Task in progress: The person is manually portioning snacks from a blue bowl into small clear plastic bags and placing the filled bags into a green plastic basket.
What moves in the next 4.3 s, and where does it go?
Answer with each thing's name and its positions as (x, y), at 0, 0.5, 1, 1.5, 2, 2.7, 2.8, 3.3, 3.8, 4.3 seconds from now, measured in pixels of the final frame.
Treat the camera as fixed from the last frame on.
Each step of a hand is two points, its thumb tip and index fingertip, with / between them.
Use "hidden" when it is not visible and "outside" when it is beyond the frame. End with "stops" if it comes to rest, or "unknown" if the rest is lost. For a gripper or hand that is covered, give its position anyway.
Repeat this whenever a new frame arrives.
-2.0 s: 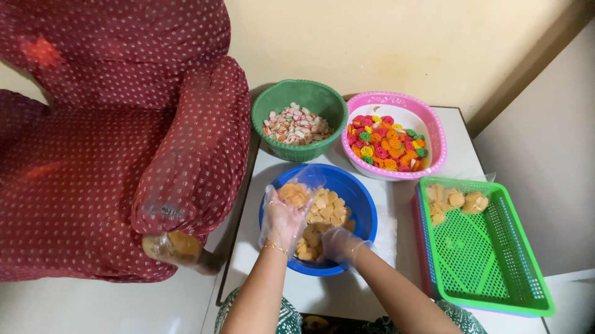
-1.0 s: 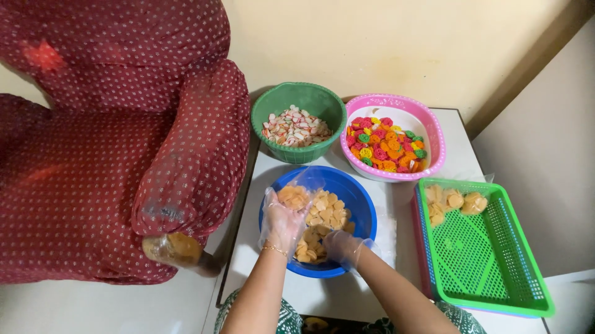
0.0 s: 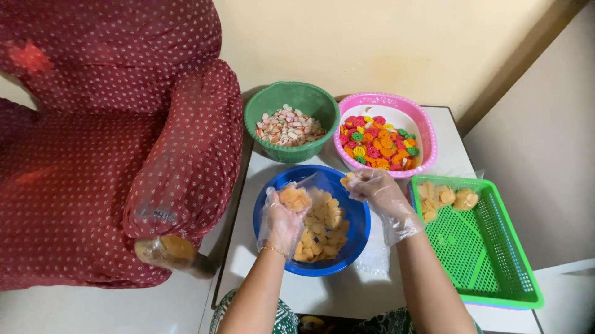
clear plastic bag of tan chips: (297, 197) (310, 201) (311, 203) (312, 203) (312, 201) (284, 190) (283, 191) (281, 191) (285, 184) (286, 184)
handful of tan chips: (348, 181) (336, 191) (334, 190) (334, 187) (333, 187) hidden hidden hidden hidden hidden
left hand: (265, 186)/(286, 182) (281, 185)/(297, 185) (285, 188)/(304, 187) (286, 188)/(302, 189) (289, 189)/(299, 191) (261, 186)/(283, 183) (256, 184)/(280, 182) (254, 185)/(274, 183) (280, 181)/(277, 184) (275, 181)/(274, 185)
right hand: (348, 183)/(346, 182) (341, 194)/(335, 188) (340, 195)/(335, 185) (338, 188)/(332, 182) (341, 188)/(331, 186) (332, 210)/(326, 205) (329, 227)/(325, 221) (307, 228)/(309, 244) (316, 234)/(322, 235) (324, 221)/(324, 219)

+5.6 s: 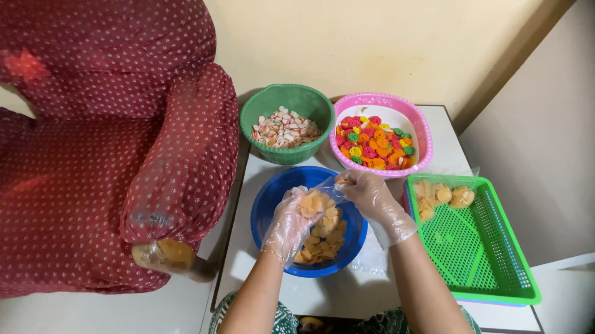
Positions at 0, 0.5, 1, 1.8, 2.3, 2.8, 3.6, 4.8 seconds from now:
clear plastic bag of tan chips: (316, 201) (316, 201) (317, 200) (295, 192) (292, 191) (295, 191) (318, 202) (319, 204)
handful of tan chips: (341, 184) (348, 181) (328, 195) hidden hidden hidden hidden hidden
handful of tan chips: hidden hidden hidden hidden hidden (330, 205) (349, 180) (329, 197)
left hand: (296, 188)/(298, 188) (296, 189)/(296, 186) (291, 186)/(299, 184) (268, 184)/(281, 186) (269, 184)/(280, 185) (272, 185)/(282, 182) (299, 193)/(304, 192) (299, 191)/(309, 195)
right hand: (342, 191)/(339, 182) (344, 185)/(342, 179) (339, 178)/(338, 171) (317, 249)/(328, 242) (317, 237)/(328, 241) (329, 219)/(324, 210) (343, 189)/(342, 182) (346, 195)/(340, 193)

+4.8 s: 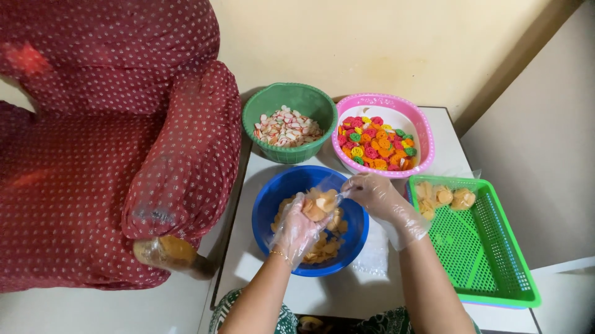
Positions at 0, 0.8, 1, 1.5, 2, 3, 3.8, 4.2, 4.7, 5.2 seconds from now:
clear plastic bag of tan chips: (321, 204) (326, 205) (313, 202) (298, 194) (294, 193) (293, 191) (298, 195) (316, 202) stops
handful of tan chips: hidden hidden hidden hidden hidden hidden (337, 198) (350, 176) (338, 190) (332, 195)
left hand: (301, 191)/(310, 195) (295, 192)/(321, 193) (286, 185)/(305, 188) (270, 186)/(289, 179) (265, 186)/(284, 177) (263, 185)/(282, 177) (268, 187)/(287, 180) (286, 189)/(306, 184) (292, 190)/(308, 190) (292, 189)/(309, 189)
right hand: (348, 195)/(342, 194) (347, 193)/(337, 190) (345, 194)/(340, 190) (338, 202)/(338, 182) (301, 243)/(311, 248) (330, 260)/(335, 248) (337, 203)/(333, 196) (347, 177)/(346, 165) (332, 188)/(329, 179) (330, 186)/(327, 181)

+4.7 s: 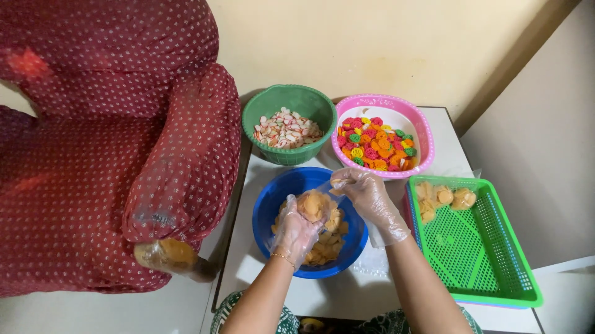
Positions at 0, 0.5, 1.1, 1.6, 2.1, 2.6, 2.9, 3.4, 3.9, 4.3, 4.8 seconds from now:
left hand: (291, 191)/(307, 191) (291, 190)/(308, 190) (290, 190)/(308, 192) (301, 192)/(310, 198) (289, 191)/(307, 194) (290, 196)/(320, 200) (288, 191)/(313, 191) (284, 190)/(309, 190) (286, 189)/(307, 186) (302, 182)/(314, 183) (309, 194)/(311, 192)
right hand: (331, 188)/(327, 180) (328, 187)/(325, 182) (335, 190)/(332, 184) (332, 195)/(324, 188) (335, 195)/(331, 193) (333, 192)/(328, 192) (337, 192)/(332, 190) (338, 191)/(335, 191) (318, 194)/(321, 184) (336, 183)/(334, 184) (331, 196)/(324, 192)

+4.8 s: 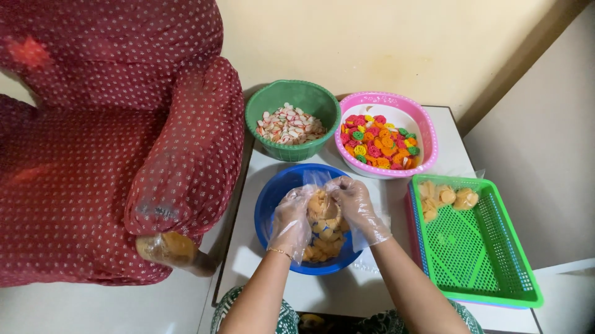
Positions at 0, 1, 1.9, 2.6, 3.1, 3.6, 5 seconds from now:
clear plastic bag of tan chips: (320, 199) (324, 202) (475, 212) (467, 205) (454, 198) (452, 201) (473, 216)
left hand: (313, 191)/(315, 189) (316, 189)/(321, 191) (442, 203)/(444, 203) (445, 205)/(439, 206) (445, 196)/(436, 198) (440, 199)/(434, 198) (386, 236)/(382, 232)
right hand: (334, 194)/(328, 189) (338, 193)/(329, 191) (467, 198)/(465, 199) (457, 201)/(456, 201) (439, 206)/(440, 206) (443, 206)/(445, 207) (391, 231)/(391, 230)

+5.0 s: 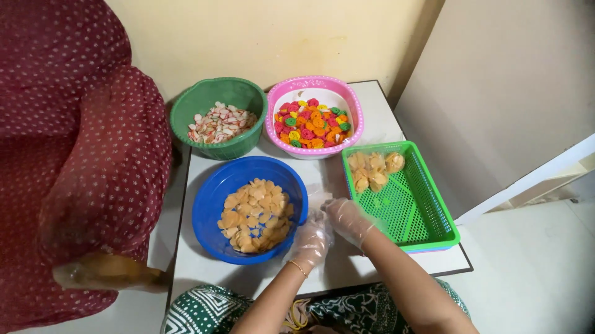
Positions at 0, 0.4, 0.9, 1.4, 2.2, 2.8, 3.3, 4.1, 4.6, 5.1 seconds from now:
empty clear plastic bag: hidden (317, 209) (320, 218) (323, 197) (294, 184) (255, 188) (264, 201) (260, 192) (253, 194) (235, 192)
left hand: (328, 219)/(325, 216) (320, 227)/(314, 209) (310, 228)/(301, 216) (320, 212)/(315, 206) (272, 188)/(278, 186) (231, 186)/(223, 183) (263, 202)/(263, 200) (255, 196)/(257, 199) (241, 192)/(244, 191) (234, 190)/(238, 189)
right hand: (326, 213)/(327, 212) (318, 225)/(322, 224) (323, 216)/(324, 217) (328, 193)/(333, 198) (315, 200)/(313, 194) (284, 190)/(287, 189) (267, 205)/(263, 206) (265, 196)/(267, 197) (256, 195)/(258, 196) (266, 253)/(280, 234)

